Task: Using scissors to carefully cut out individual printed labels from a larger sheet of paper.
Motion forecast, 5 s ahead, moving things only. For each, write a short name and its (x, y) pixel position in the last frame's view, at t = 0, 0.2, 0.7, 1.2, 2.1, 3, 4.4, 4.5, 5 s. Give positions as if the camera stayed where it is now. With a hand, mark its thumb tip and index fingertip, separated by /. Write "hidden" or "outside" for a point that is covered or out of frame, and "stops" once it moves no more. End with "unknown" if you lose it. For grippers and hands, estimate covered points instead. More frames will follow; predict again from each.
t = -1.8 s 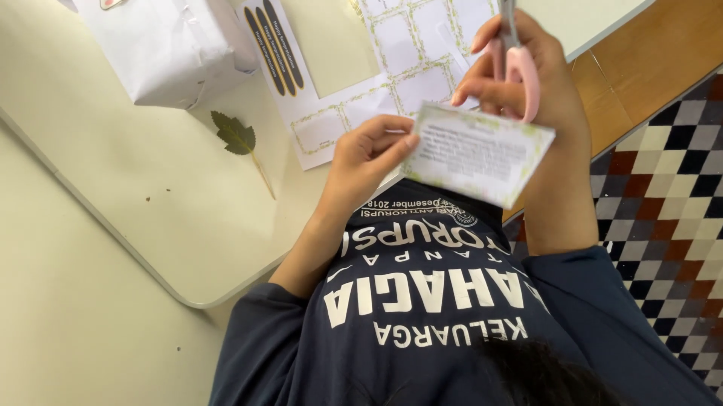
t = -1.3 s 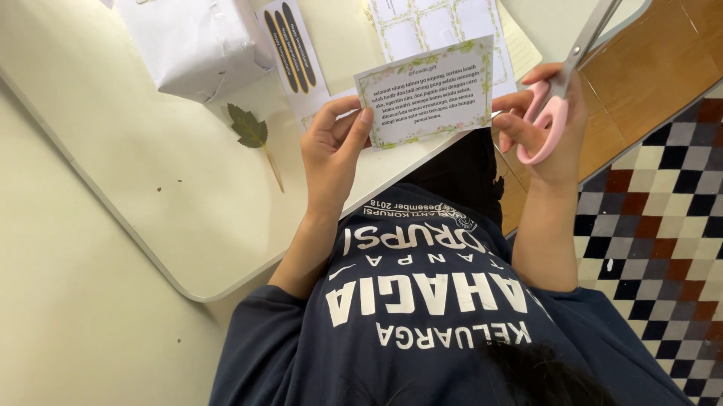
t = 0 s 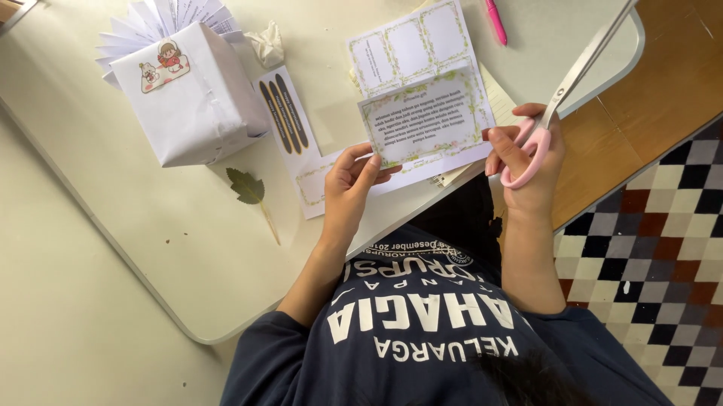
pink-handled scissors: (548, 117) (552, 115) (544, 123) (576, 108) (585, 114) (464, 176) (442, 173) stops
large floral-bordered message card: (420, 117) (409, 109) (401, 102) (451, 85) (453, 127) (403, 161) (391, 170) (391, 171) (382, 163)
left hand: (377, 159)/(380, 143) (371, 157)/(373, 142) (367, 155)/(370, 148) (376, 163)/(378, 139) (403, 182)/(384, 124) (388, 192)/(393, 180) (378, 198)/(382, 199) (376, 200)/(382, 193) (373, 192)/(379, 178)
right hand: (497, 125)/(522, 112) (522, 117)/(547, 103) (488, 143)/(522, 126) (512, 120)/(551, 112) (517, 134)/(554, 121) (463, 205)/(440, 181) (428, 201)/(422, 184) (428, 200)/(423, 185) (428, 202)/(430, 191)

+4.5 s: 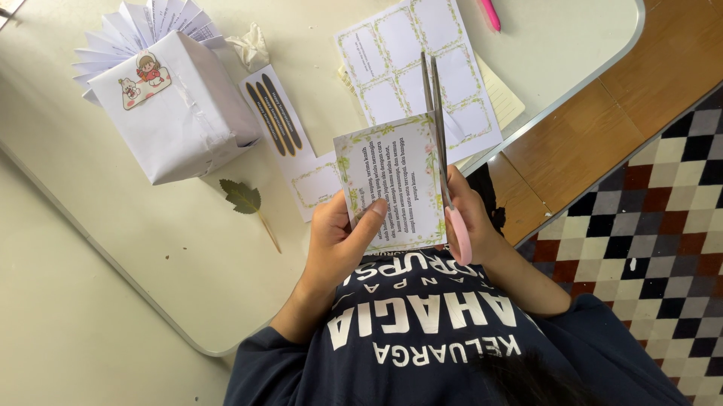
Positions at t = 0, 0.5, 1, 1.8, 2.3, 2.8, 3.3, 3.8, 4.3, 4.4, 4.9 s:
pink-handled scissors: (444, 180) (444, 176) (489, 99) (471, 99) (473, 99) (480, 102) (579, 75) (552, 56) (619, 92) (642, 96) (589, 192)
large floral-bordered message card: (391, 185) (381, 180) (302, 122) (296, 39) (316, 41) (309, 52) stops
sheet of printed labels: (412, 90) (412, 90) (412, 90) (412, 90) (412, 90) (400, 113) (358, 140) (166, 263) hidden hidden (402, 105)
thin white paper strip: hidden (440, 118) (440, 118) (440, 118) (441, 118) (447, 124) (539, 94) (460, 113) (460, 113) (460, 113) hidden
left hand: (376, 209)/(382, 201) (373, 202)/(379, 186) (303, 128)/(283, 104) (266, 30)/(260, 20) (295, 23)/outside (367, 41)/(351, 16) unknown
right hand: (431, 210)/(424, 193) (430, 207)/(432, 195) (464, 132)/(493, 111) (472, 128)/(482, 107) (459, 134)/(484, 107) (479, 133)/(489, 108) (534, 98)/(573, 77) (526, 76)/(551, 55) (590, 108)/(578, 80) (607, 130)/(593, 86) (583, 253)/(541, 206)

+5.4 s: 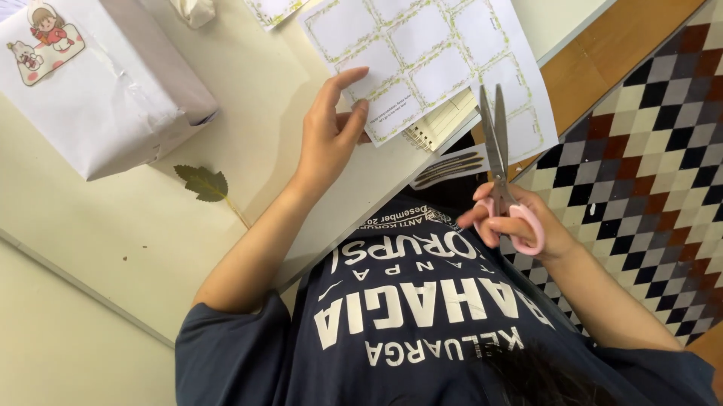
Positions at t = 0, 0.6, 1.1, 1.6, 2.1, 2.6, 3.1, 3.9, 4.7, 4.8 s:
pink-handled scissors: (499, 183) (478, 177) (461, 166) (459, 165) (458, 166) (457, 165) (455, 161) stops
sheet of printed labels: (429, 59) (439, 59) (445, 60) (436, 58) stops
left hand: (363, 104)/(365, 74) (372, 108)/(376, 75) (382, 118)/(385, 78) (376, 115)/(377, 75) stops
right hand: (494, 223)/(476, 201) (489, 211)/(469, 206) (466, 188)/(450, 189) (462, 192)/(453, 191) (461, 193)/(453, 189) (463, 191)/(451, 190) (458, 190)/(449, 190) (451, 190)/(448, 190) (446, 186)/(449, 188) (446, 187)/(449, 189)

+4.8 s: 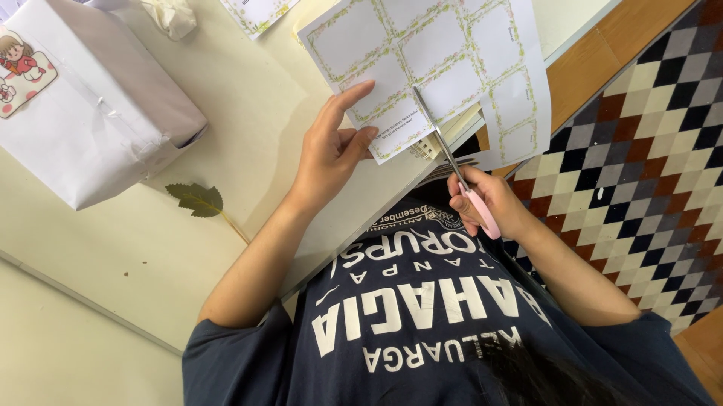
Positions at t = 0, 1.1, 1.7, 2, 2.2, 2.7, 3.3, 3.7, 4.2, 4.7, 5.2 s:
pink-handled scissors: (454, 167) (460, 171) (572, 170) (544, 153) (499, 151) (445, 141) (519, 170) (492, 209) (472, 199) (452, 181) (451, 178)
sheet of printed labels: (432, 65) (431, 65) (356, 71) (265, 83) (264, 95) (301, 113) (322, 93) (328, 99) (335, 95) (338, 85) (337, 82)
left hand: (369, 130)/(367, 86) (364, 131)/(360, 90) (288, 110)/(267, 65) (260, 151)/(151, 137) (279, 167)/(238, 154) (290, 205)/(305, 165) (332, 192)/(309, 155) (355, 186)/(320, 151) (369, 173)/(335, 135) (363, 171)/(335, 133) (362, 170)/(333, 132)
right hand: (447, 198)/(451, 198) (461, 203)/(457, 201) (566, 215)/(542, 198) (514, 177)/(513, 162) (462, 182)/(471, 162) (390, 174)/(419, 147) (526, 205)/(501, 176) (508, 251)/(479, 216) (500, 246)/(450, 199) (468, 226)/(436, 190) (469, 224)/(436, 192)

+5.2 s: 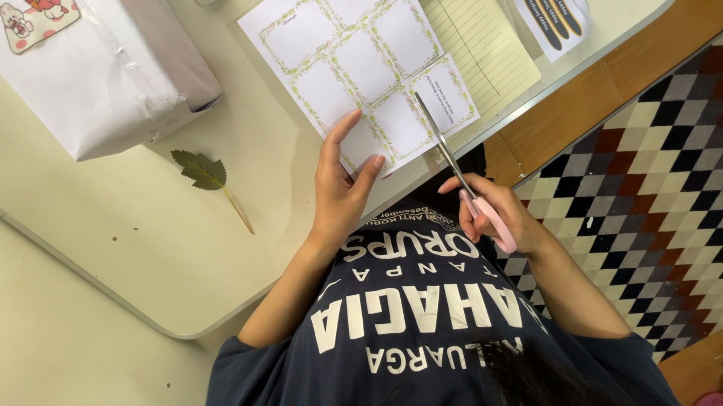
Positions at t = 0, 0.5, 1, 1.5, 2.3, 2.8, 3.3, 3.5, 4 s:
right hand: (475, 223)/(443, 191) (477, 224)/(443, 195) (472, 223)/(445, 196) (473, 226)/(444, 199) (465, 221)/(447, 202) (460, 219)/(449, 202) (458, 217)/(449, 203) stops

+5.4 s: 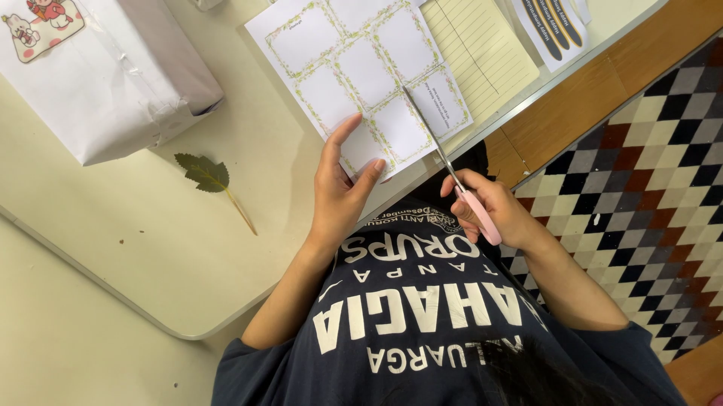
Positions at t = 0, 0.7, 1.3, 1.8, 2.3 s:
pink-handled scissors: (451, 169) (451, 170) (470, 178) (632, 142) (551, 177)
sheet of printed labels: (364, 70) (364, 70) (350, 66) (329, 52) (329, 52)
left hand: (376, 161)/(351, 117) (377, 160)/(352, 116) (370, 157)/(340, 111) (354, 123)/(321, 86) (442, 128)/(416, 91)
right hand: (446, 204)/(441, 194) (448, 203)/(444, 195) (480, 214)/(463, 201) (587, 168)/(594, 130) (537, 211)/(525, 171)

